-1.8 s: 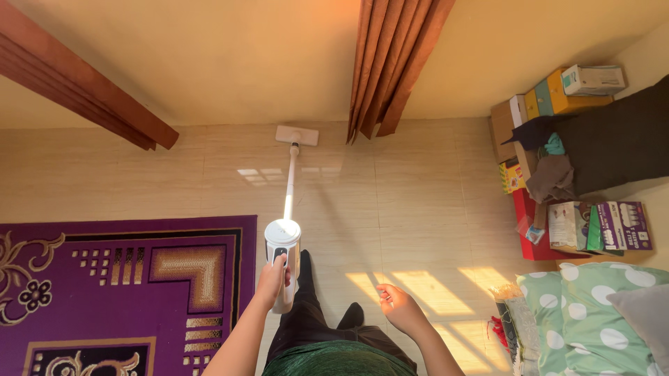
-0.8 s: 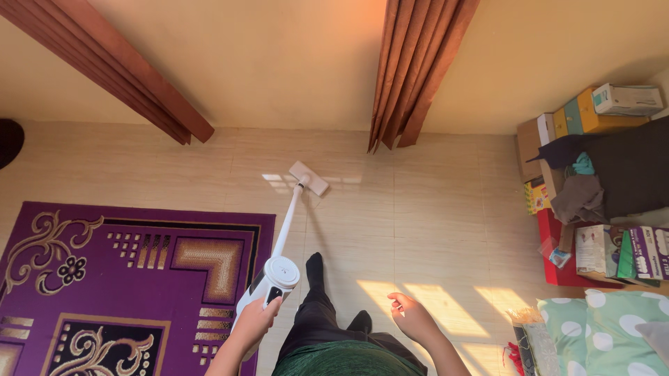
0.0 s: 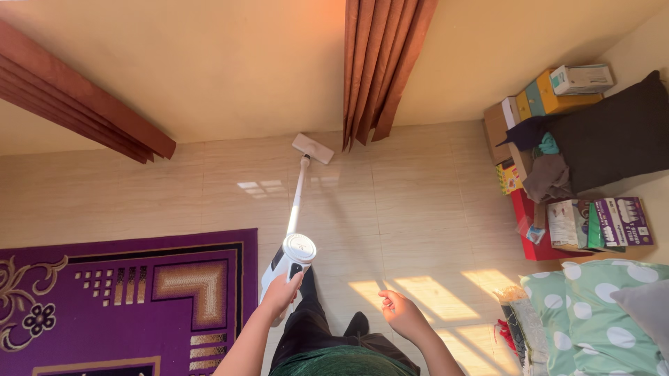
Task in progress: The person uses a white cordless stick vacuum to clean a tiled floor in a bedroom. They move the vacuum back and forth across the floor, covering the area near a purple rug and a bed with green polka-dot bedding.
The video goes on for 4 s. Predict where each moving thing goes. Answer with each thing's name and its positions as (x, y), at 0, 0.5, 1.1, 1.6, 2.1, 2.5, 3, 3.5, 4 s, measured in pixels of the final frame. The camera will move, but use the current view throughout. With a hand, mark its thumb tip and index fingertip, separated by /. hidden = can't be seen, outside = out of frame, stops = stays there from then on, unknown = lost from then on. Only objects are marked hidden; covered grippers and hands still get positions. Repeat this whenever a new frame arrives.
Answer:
white cordless stick vacuum: (299, 248) (296, 286) (314, 277) (283, 257) (230, 331) (187, 366) (222, 307) (261, 238) (260, 253)
left hand: (301, 274)/(297, 288) (300, 308)/(304, 330) (317, 299)/(328, 313) (287, 280)/(293, 292) (228, 359)/outside outside (221, 334)/(228, 349) (265, 261)/(272, 274) (263, 277)/(270, 290)
right hand: (384, 306)/(381, 296) (408, 328)/(403, 316) (416, 336)/(410, 324) (400, 337)/(396, 326) (345, 367)/(342, 352) (310, 367)/(308, 352) (323, 348)/(322, 334) (372, 307)/(370, 296) (363, 301)/(361, 291)

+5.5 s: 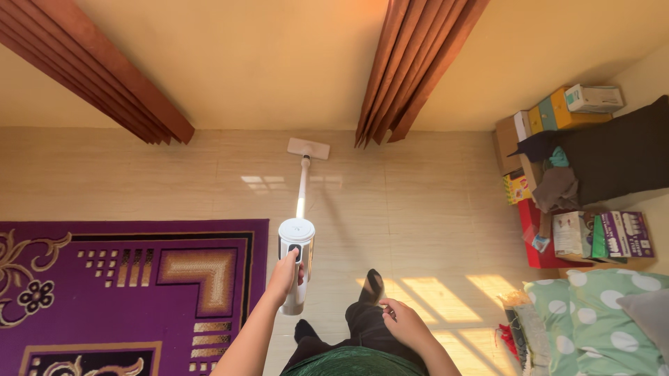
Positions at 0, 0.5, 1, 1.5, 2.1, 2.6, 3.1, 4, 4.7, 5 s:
white cordless stick vacuum: (296, 230) (305, 225) (270, 286) (263, 291) (331, 233) (367, 216) (358, 261) (396, 249) (423, 197) (430, 201)
left hand: (295, 250)/(302, 267) (305, 247)/(311, 262) (266, 315)/(264, 333) (257, 320)/(251, 337) (331, 256)/(325, 271) (371, 237)/(382, 250) (366, 287)/(374, 299) (308, 290)/(320, 296) (365, 283)/(372, 290) (379, 283)/(386, 290)
right hand: (384, 316)/(380, 304) (406, 277)/(402, 268) (360, 315)/(358, 304) (348, 319)/(346, 307) (396, 294)/(392, 284) (381, 272)/(382, 251) (358, 307)/(371, 282) (393, 284)/(398, 280) (424, 228)/(434, 219) (431, 233)/(439, 224)

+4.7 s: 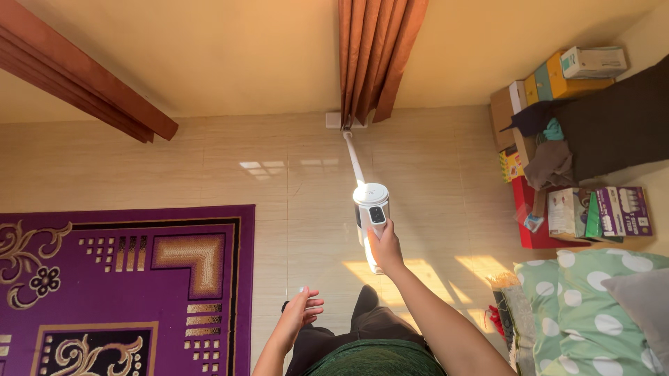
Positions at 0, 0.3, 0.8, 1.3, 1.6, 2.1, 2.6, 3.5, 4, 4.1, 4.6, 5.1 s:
white cordless stick vacuum: (370, 195) (380, 199) (403, 223) (437, 261) (426, 244) (386, 187) (373, 179) (432, 269) (408, 236) (399, 228) (358, 198) (360, 202)
left hand: (304, 288)/(317, 294) (320, 288)/(331, 293) (343, 286)/(350, 293) (366, 271)/(365, 276) (359, 268)/(358, 273) (307, 255)/(310, 260) (309, 231)/(312, 237) (375, 263)/(375, 267) (342, 274)/(346, 278) (334, 275)/(338, 278) (307, 266)/(312, 268) (317, 253)/(321, 257)
right hand: (369, 229)/(383, 219) (379, 233)/(391, 223) (412, 260)/(420, 243) (451, 306)/(455, 292) (437, 284)/(444, 273) (389, 222)/(399, 212) (372, 213)/(385, 203) (450, 311)/(457, 292) (430, 272)/(428, 250) (425, 263)/(419, 240) (387, 222)/(376, 211) (389, 229)/(378, 210)

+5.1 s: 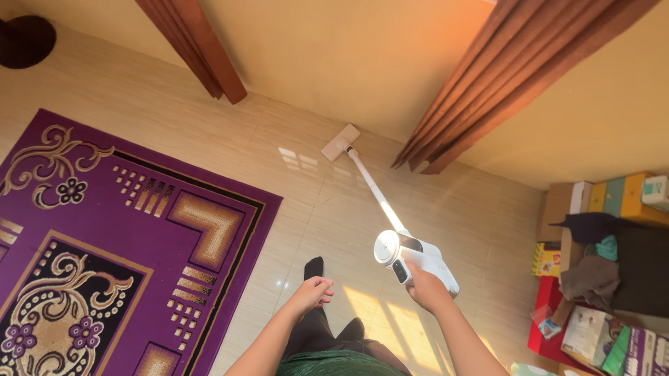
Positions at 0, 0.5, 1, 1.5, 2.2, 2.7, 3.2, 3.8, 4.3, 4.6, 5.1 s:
white cordless stick vacuum: (390, 247) (427, 292) (463, 340) (424, 290) (359, 226) (395, 284) (447, 349) (394, 295) (352, 244) (330, 223) (292, 240)
left hand: (329, 281)/(331, 285) (354, 294)/(354, 299) (383, 303)/(380, 308) (359, 297)/(359, 302) (316, 283)/(318, 287) (348, 292)/(349, 296) (433, 357)/(420, 361) (409, 328)/(418, 332) (358, 274)/(364, 278) (326, 245)/(332, 257) (284, 264)/(287, 276)
right hand: (409, 286)/(405, 262) (446, 339)/(445, 319) outside/(485, 372) (445, 338)/(441, 315) (375, 264)/(375, 245) (415, 332)/(414, 308) outside (402, 352)/(407, 329) (369, 323)/(381, 288) (379, 337)/(395, 309) (352, 340)/(364, 318)

